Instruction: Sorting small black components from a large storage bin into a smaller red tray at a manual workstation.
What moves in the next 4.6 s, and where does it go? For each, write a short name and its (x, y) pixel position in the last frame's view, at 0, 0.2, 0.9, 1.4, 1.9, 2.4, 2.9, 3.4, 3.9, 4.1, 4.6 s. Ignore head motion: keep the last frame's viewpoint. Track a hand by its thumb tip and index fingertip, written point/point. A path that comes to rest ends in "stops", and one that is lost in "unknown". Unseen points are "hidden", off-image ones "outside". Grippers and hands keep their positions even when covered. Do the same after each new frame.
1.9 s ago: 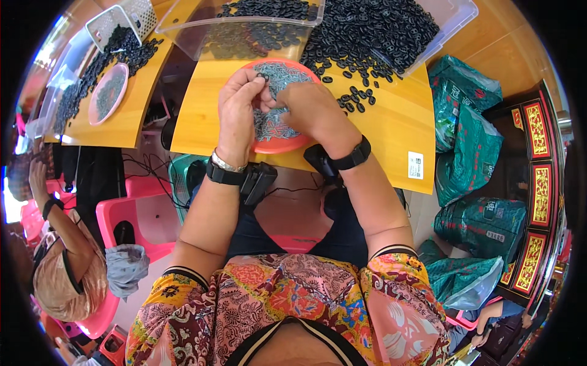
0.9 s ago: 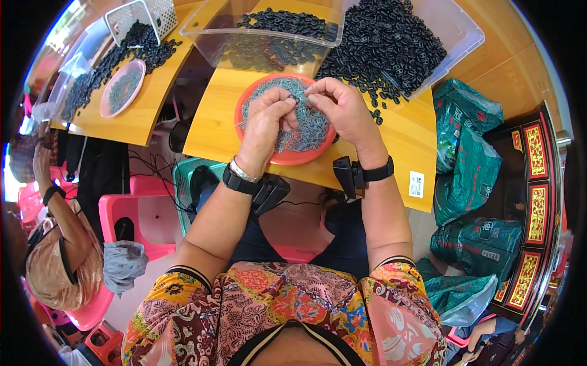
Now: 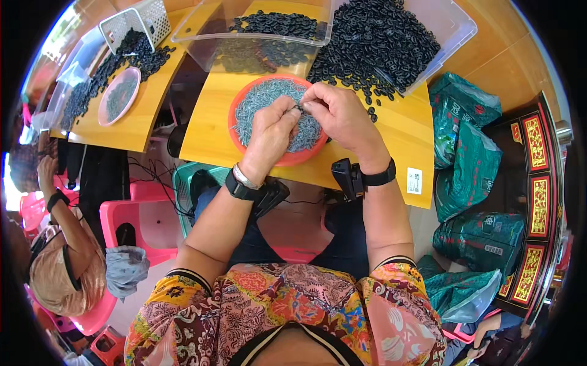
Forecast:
small black plastic piece: (298, 108) (295, 108) (281, 100) (283, 100) (288, 101) (286, 101) (286, 101) (288, 102) stops
black oval plastic shell: hidden hidden hidden hidden hidden hidden hidden (334, 89) (328, 93) (323, 94) (306, 100)
left hand: (296, 112)/(296, 120) (295, 112)/(295, 120) (283, 103)/(288, 110) (282, 103)/(286, 110) (285, 104)/(289, 111) (285, 104)/(288, 112) (286, 105)/(289, 112) (287, 106)/(291, 114) stops
right hand: (308, 103)/(309, 103) (306, 102)/(307, 102) (359, 88)/(357, 84) (366, 108)/(372, 106) (357, 101)/(362, 102) (349, 102)/(353, 96) (353, 99)/(352, 93) (341, 89)/(332, 81) (333, 91)/(320, 82) (331, 91)/(319, 85) (312, 100)/(306, 90)

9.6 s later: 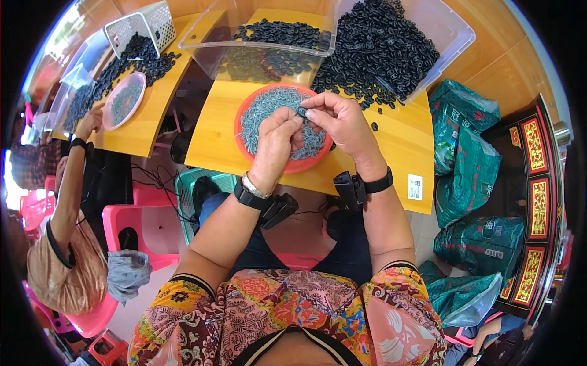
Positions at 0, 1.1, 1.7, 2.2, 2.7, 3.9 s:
left hand: (297, 118)/(297, 128) (295, 117)/(296, 128) (298, 117)/(298, 129) (302, 121)/(304, 130) (298, 120)/(301, 129) (288, 114)/(294, 117)

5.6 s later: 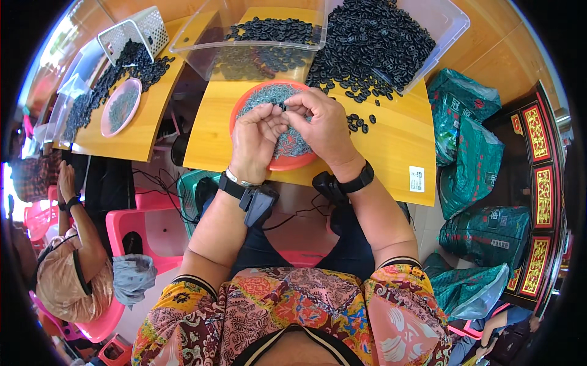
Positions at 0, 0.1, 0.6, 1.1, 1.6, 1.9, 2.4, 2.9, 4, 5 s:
left hand: (265, 107)/(270, 107) (265, 107)/(270, 107) (264, 107)/(269, 106) (266, 105)/(272, 107) (268, 106)/(275, 107) (271, 106)/(278, 109) (271, 106)/(279, 111) (274, 106)/(281, 110) (267, 106)/(272, 107) (283, 113)/(281, 113)

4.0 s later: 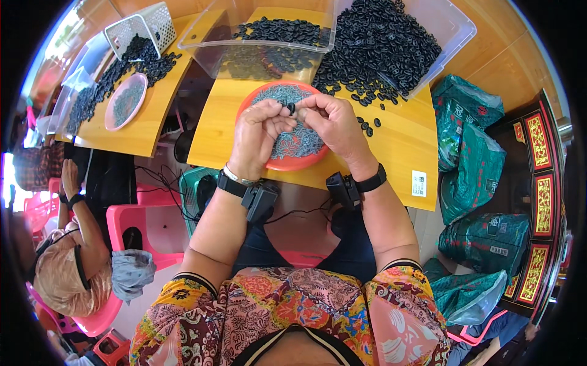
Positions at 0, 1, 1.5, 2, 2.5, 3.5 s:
small black plastic piece: (284, 105) (292, 107) (288, 106) (284, 105) (275, 97) (279, 99)
black oval plastic shell: (291, 108) (295, 108) (290, 106) (288, 108) (295, 101) (299, 98)
left hand: (274, 105)/(279, 107) (290, 113)/(288, 113) (286, 110)/(284, 112) (279, 106)/(280, 116) (273, 100)/(280, 104) (277, 101)/(283, 106)
right hand: (303, 112)/(297, 110) (304, 104)/(291, 108) (300, 105)/(285, 106) (291, 120)/(286, 111) (300, 109)/(298, 100) (306, 103)/(303, 98)

